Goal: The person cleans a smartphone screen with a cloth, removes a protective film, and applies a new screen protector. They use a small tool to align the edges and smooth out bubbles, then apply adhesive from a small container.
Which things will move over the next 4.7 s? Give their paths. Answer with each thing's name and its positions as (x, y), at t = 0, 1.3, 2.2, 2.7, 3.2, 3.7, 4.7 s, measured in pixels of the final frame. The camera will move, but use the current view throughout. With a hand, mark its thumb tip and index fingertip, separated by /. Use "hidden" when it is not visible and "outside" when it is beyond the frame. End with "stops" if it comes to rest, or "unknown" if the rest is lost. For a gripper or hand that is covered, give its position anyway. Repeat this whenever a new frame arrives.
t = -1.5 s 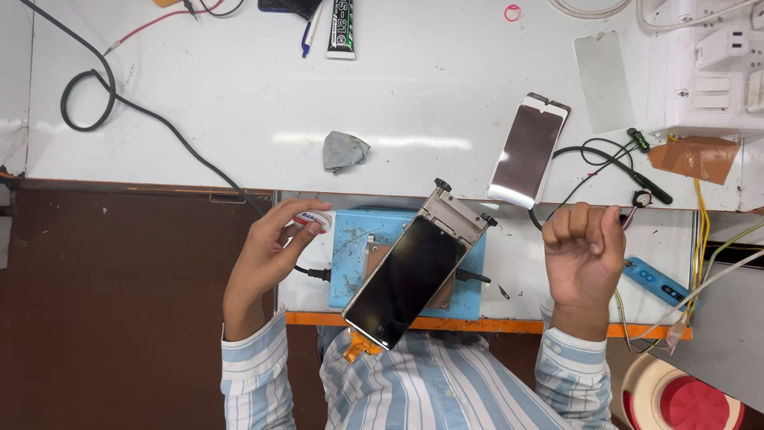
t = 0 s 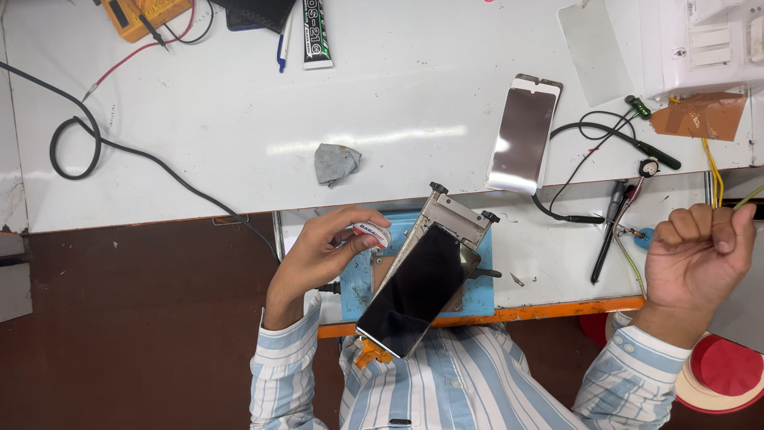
small white and red wire spool: (371, 233) (311, 241) (267, 244) (206, 222) (187, 167) (218, 192) (239, 226)
black phone screen with orange flex cable: (413, 290) (422, 291) (435, 293) stops
left hand: (376, 243)/(385, 222) (316, 246)/(317, 230) (273, 249)/(268, 231) (213, 223)/(203, 207) (199, 162)/(181, 149) (229, 191)/(216, 174) (246, 228)/(237, 212)
right hand: (762, 208)/(724, 256) (663, 208)/(644, 261) (630, 156)/(617, 215) (561, 171)/(558, 220) (549, 201)/(544, 245) (564, 221)/(560, 263) (577, 210)/(578, 253)

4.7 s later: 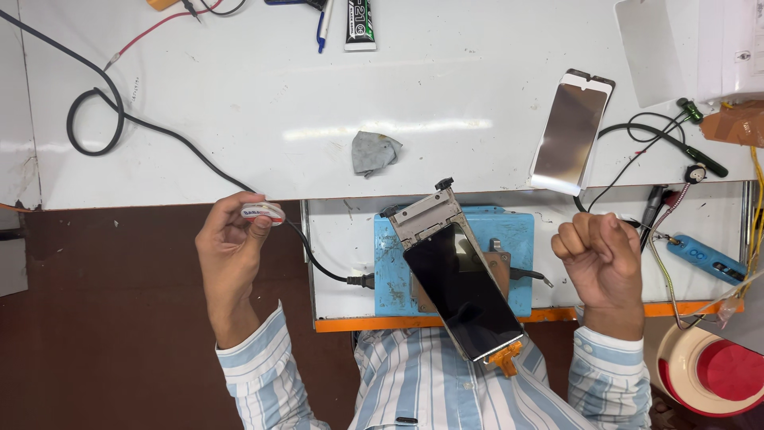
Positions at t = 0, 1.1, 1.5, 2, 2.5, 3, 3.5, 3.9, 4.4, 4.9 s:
small white and red wire spool: (263, 213) (322, 226) (299, 225) (241, 238) (285, 240) (348, 206) (298, 215) (255, 213) (225, 203) (278, 203)
left hand: (271, 216)/(260, 198) (330, 234)/(326, 211) (305, 230)/(299, 211) (246, 241)/(237, 223) (291, 245)/(286, 224) (356, 216)/(355, 192) (306, 221)/(299, 200) (261, 216)/(250, 198) (231, 203)/(217, 187) (286, 204)/(278, 186)
right hand: (615, 213)/(609, 257) (670, 240)/(658, 288) (653, 226)/(643, 274) (592, 193)/(591, 241) (608, 253)/(613, 286) (672, 269)/(674, 311) (635, 249)/(640, 284) (598, 212)/(610, 247) (561, 211)/(572, 243) (605, 244)/(617, 275)

